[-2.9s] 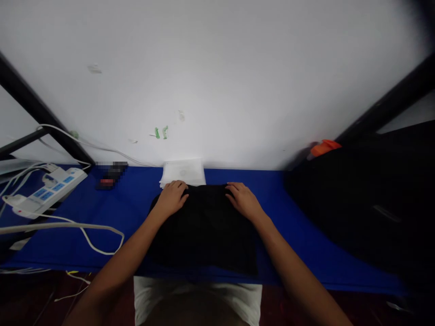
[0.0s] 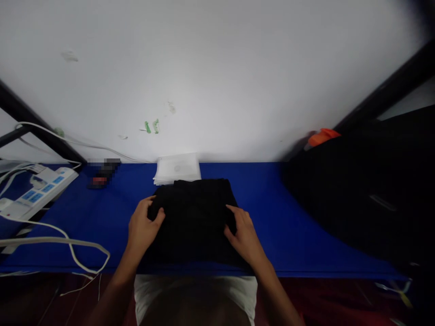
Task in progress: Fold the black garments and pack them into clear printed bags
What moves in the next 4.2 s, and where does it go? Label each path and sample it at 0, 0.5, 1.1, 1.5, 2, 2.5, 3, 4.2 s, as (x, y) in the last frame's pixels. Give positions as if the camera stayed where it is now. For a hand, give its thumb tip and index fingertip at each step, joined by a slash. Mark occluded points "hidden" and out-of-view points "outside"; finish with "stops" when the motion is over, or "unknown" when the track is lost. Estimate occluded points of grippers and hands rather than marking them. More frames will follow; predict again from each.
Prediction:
black garment: (195, 213) (202, 212) (206, 212) (202, 211) (211, 212) (203, 225) (211, 238) hidden
clear printed bag: (177, 168) (177, 168) (177, 168) (177, 168) (177, 168) (177, 168) (179, 168) (199, 204)
left hand: (159, 207)/(156, 206) (186, 222)/(184, 206) (186, 218)/(189, 211) (170, 209)/(176, 201) (195, 229)/(203, 215) (201, 230)/(205, 219) (165, 175)/(170, 175) (189, 237)/(212, 217)
right hand: (228, 223)/(226, 205) (233, 220)/(228, 210) (231, 219)/(227, 212) (230, 219)/(227, 212) (229, 219)/(226, 212) (212, 231)/(197, 216) (225, 252)/(202, 231) (202, 214)/(195, 210)

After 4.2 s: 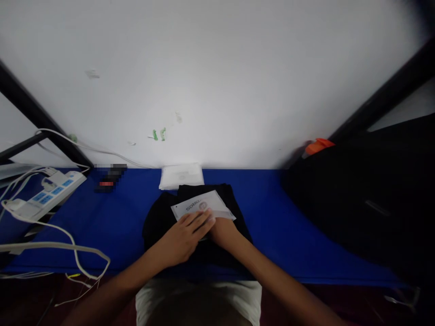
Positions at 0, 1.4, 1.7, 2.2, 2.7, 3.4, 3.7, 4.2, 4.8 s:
black garment: hidden (202, 229) (202, 229) (198, 227) (202, 221) (201, 216) (202, 208) (204, 216) (197, 214)
clear printed bag: (203, 207) (207, 189) (226, 171) stops
left hand: (193, 240)/(216, 220) (173, 225)/(171, 219) (172, 267)/(177, 246) (160, 243)/(165, 245) (173, 203)/(176, 205) (168, 207)/(170, 205) (184, 192)/(184, 187) (177, 232)/(178, 232) (159, 220)/(161, 223)
right hand: (205, 218)/(198, 214) (226, 192)/(214, 184) (228, 186)/(222, 180) (236, 259)/(229, 255) (228, 224)/(229, 217) (233, 212)/(230, 211) (224, 191)/(219, 187) (238, 229)/(232, 227) (228, 222)/(225, 215)

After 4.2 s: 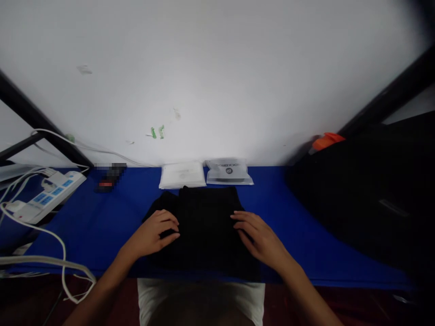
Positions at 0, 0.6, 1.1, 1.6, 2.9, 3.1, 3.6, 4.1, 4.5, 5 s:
black garment: (205, 217) (198, 214) (196, 216) (197, 214) (221, 217) (220, 216) (226, 233) (226, 239) (213, 232) hidden
clear printed bag: (182, 175) (182, 175) (182, 175) (182, 175) (182, 175) (182, 175) (182, 175) (184, 172) (199, 199) (206, 208)
left hand: (177, 232)/(179, 233) (159, 221)/(161, 223) (156, 225)/(155, 222) (163, 197)/(153, 189) (207, 238)/(218, 225) (206, 227)/(212, 216) (182, 185)/(184, 185) (172, 183)/(179, 181) (188, 232)/(209, 209) (199, 243)/(222, 214)
right hand: (241, 229)/(234, 228) (231, 222)/(227, 215) (231, 221)/(232, 210) (236, 219)/(235, 210) (238, 218)/(236, 215) (236, 221)/(232, 210) (230, 244)/(221, 234) (242, 251)/(213, 227) (218, 231)/(201, 218) unknown

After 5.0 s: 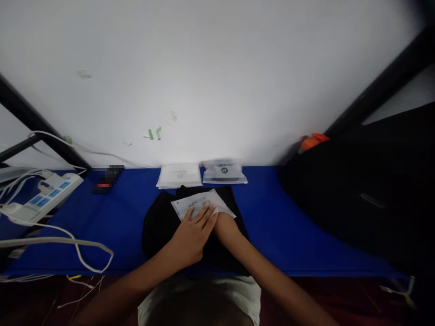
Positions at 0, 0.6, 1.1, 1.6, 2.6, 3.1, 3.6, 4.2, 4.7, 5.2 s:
black garment: hidden hidden hidden hidden (195, 223) (202, 212) (203, 207) (202, 214) (196, 212) (193, 213)
clear printed bag: (203, 206) (203, 209) (188, 220) (196, 232) (227, 166) stops
left hand: (196, 240)/(218, 211) (187, 229)/(197, 229) (176, 227)/(183, 229) (186, 244)/(196, 246) (167, 249)/(174, 247) (178, 199)/(179, 188) (184, 192)/(185, 183) (174, 223)/(180, 223) (166, 202)/(166, 192) (166, 203)/(166, 203)

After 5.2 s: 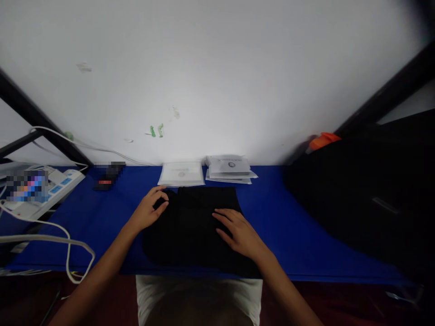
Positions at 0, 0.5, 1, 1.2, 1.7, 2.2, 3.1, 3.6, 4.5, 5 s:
black garment: (194, 213) (194, 214) (194, 214) (194, 214) (199, 213) (197, 214) (205, 214) (206, 218) (220, 218) (209, 246)
left hand: (166, 203)/(167, 202) (162, 216)/(168, 205) (163, 221)/(163, 210) (160, 219)/(157, 217) (173, 208)/(171, 200) (169, 215)/(160, 209) (187, 217)/(196, 209) (198, 213)/(204, 209) (173, 184)/(176, 185) (175, 186)/(184, 181)
right hand: (219, 229)/(211, 215) (219, 229)/(212, 216) (221, 227)/(215, 216) (225, 223)/(221, 214) (229, 220)/(225, 214) (228, 220)/(225, 215) (218, 229)/(217, 208) (220, 237)/(209, 227) (214, 223)/(213, 219) (219, 255)/(191, 235)

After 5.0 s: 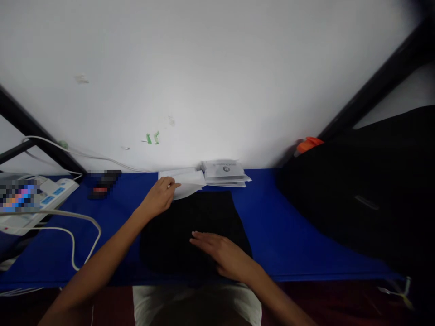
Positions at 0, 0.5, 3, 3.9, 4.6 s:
black garment: (207, 251) (206, 232) hidden hidden hidden
clear printed bag: (184, 182) (191, 198) (190, 216) (184, 218) (226, 161)
left hand: (172, 192)/(181, 186) (178, 228)/(200, 209) (177, 244)/(192, 227) (158, 226)/(159, 230) (171, 248)/(174, 239)
right hand: (218, 260)/(189, 241) (217, 236)/(198, 213) unknown

